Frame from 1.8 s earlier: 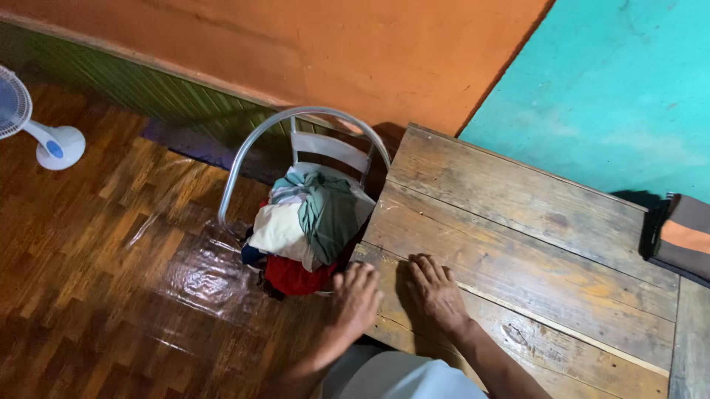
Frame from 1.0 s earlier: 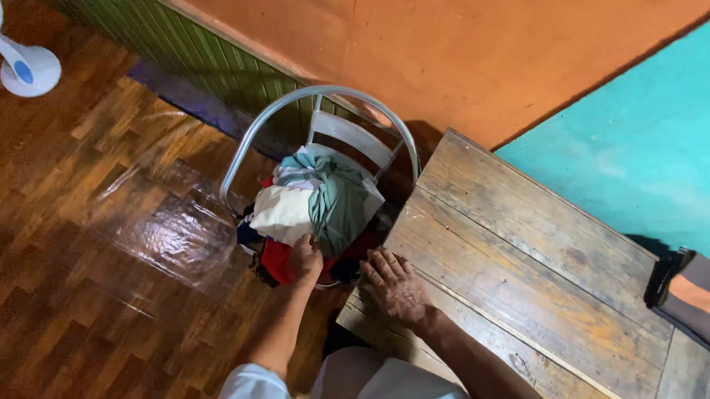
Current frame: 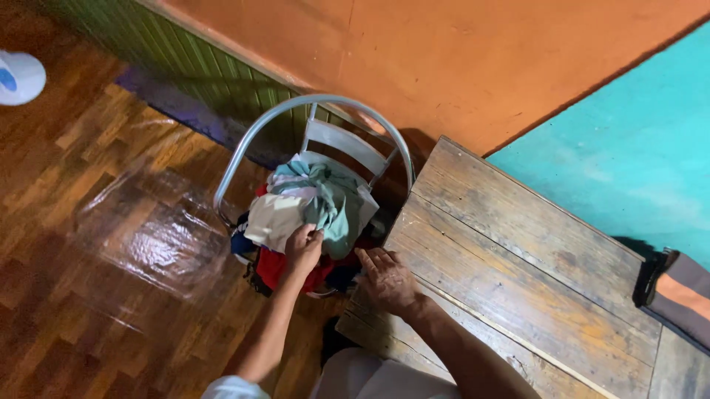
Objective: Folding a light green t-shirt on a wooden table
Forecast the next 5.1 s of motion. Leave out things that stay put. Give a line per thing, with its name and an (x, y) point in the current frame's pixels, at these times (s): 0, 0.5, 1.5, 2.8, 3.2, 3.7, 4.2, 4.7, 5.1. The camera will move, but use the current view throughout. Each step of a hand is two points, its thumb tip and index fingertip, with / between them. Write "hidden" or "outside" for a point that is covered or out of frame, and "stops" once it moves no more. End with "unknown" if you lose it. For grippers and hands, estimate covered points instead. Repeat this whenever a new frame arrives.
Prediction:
light green t-shirt: (335, 211) (337, 222) (337, 269) (529, 303) (523, 306) (529, 313) (534, 314) (544, 322) (564, 328)
left hand: (322, 231)/(317, 227) (342, 247)/(342, 247) (321, 290)/(320, 260) (424, 314)/(427, 308) (408, 336)/(404, 335) (434, 330)/(439, 319) (459, 304)/(488, 299) (462, 304)/(468, 302) (442, 327)/(443, 320)
right hand: (352, 280)/(357, 247) (346, 258)/(355, 256) (361, 241)/(362, 235) (551, 374)/(563, 356) (553, 366)/(560, 358) outside outside outside/(558, 395) (607, 395)/(613, 375)

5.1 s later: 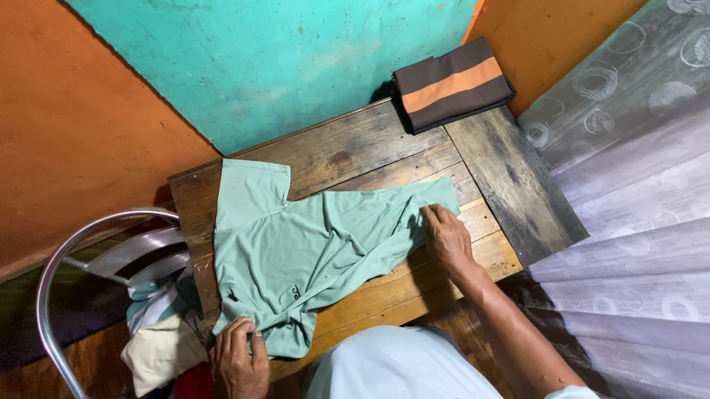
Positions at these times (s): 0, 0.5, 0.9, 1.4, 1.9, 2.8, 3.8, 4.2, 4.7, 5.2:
light green t-shirt: (319, 242) (318, 245) (339, 240) (335, 248) (328, 248) (335, 249) (355, 262) (267, 162) (321, 186) (330, 206)
left hand: (255, 333)/(254, 325) (271, 354)/(268, 347) (299, 351)/(302, 346) (305, 354)/(298, 335) (280, 363)/(278, 365) (272, 384)/(264, 374) outside (9, 244)/(18, 243) (246, 327)/(237, 317) (277, 368)/(270, 347)
right hand: (432, 225)/(423, 208) (426, 193)/(423, 177) (504, 186)/(509, 178) (477, 253)/(476, 219) (473, 229)/(468, 220) (441, 250)/(442, 245) (467, 305)/(468, 291) (426, 42)/(436, 34) (433, 176)/(430, 172) (458, 231)/(449, 218)

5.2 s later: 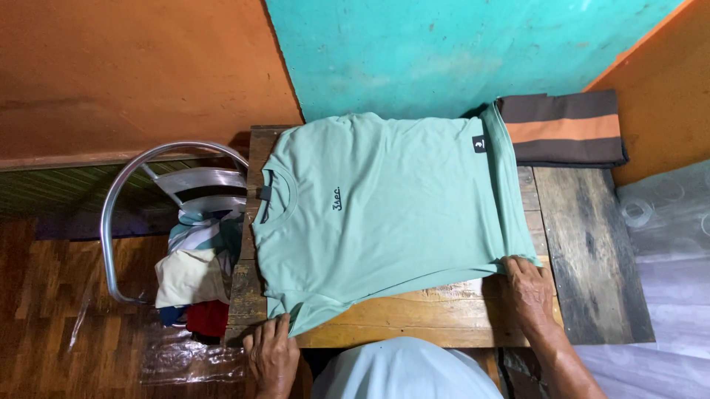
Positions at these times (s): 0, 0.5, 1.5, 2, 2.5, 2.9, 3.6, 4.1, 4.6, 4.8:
light green t-shirt: (388, 205) (389, 214) (391, 218) (388, 231) (390, 232) (394, 234) (386, 239) (381, 241) stops
left hand: (286, 336)/(286, 315) (287, 359)/(283, 350) (301, 344)/(301, 337) (306, 371)/(304, 365) (268, 261)/(244, 254) (268, 254)/(262, 258) (256, 285)/(251, 290) (253, 284)/(248, 289) stops
right hand: (508, 279)/(503, 263) (520, 309)/(511, 287) (513, 308)/(508, 291) (512, 336)/(512, 315) (500, 283)/(513, 267) (503, 286)/(514, 269) (504, 285)/(513, 264) (497, 245)/(508, 235) (485, 167)/(509, 158) (528, 155)/(528, 158)

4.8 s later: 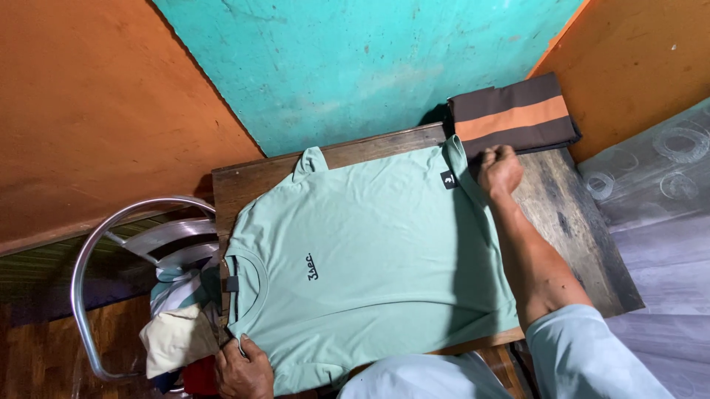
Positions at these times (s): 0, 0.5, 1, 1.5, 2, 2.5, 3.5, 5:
left hand: (241, 338)/(240, 343) (241, 335)/(240, 340) (241, 332)/(239, 339) (241, 334)/(237, 338) (238, 336)/(237, 340) (237, 337)/(234, 338) (269, 375)/(253, 368) (292, 336)/(274, 324)
right hand: (491, 148)/(491, 151) (477, 157)/(473, 159) (471, 173)/(478, 169) (369, 208)/(366, 186) (306, 248)/(307, 224) (288, 278)/(284, 254) (406, 290)/(406, 258) (405, 286)/(406, 262)

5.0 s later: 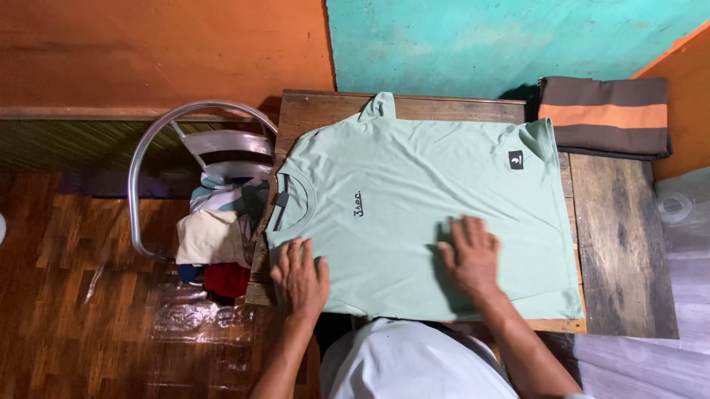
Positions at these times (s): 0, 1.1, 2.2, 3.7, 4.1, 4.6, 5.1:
light green t-shirt: (419, 219) (419, 216) (417, 219) (412, 207) stops
left hand: (322, 257)/(309, 241) (309, 250)/(289, 233) (304, 249)/(285, 234) (298, 247)/(287, 239) stops
right hand: (441, 245)/(450, 222) (456, 194)/(467, 174) (370, 157)/(376, 139) (386, 113)/(381, 107) (408, 140)/(407, 130) (370, 95)/(371, 101) (340, 178)/(344, 160)

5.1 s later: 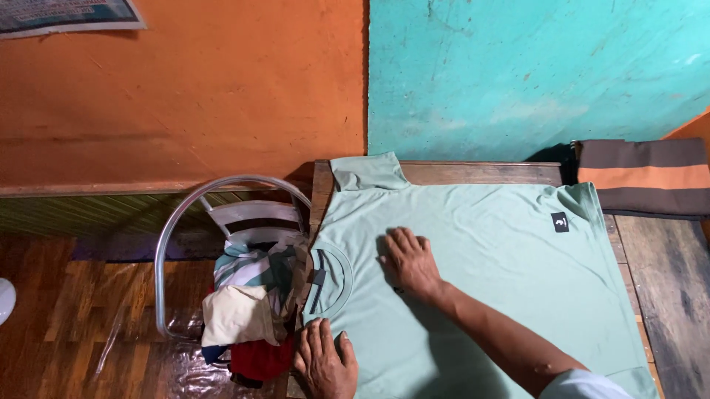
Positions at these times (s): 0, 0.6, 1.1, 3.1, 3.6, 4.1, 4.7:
light green t-shirt: (466, 286) (461, 281) (464, 284) (450, 279) (464, 278) (456, 283) (461, 288)
right hand: (382, 257)/(384, 237) (355, 179)/(365, 158) (395, 225)/(399, 205) (581, 257)/(601, 244) (541, 345)/(550, 320) (622, 381)/(605, 356) outside

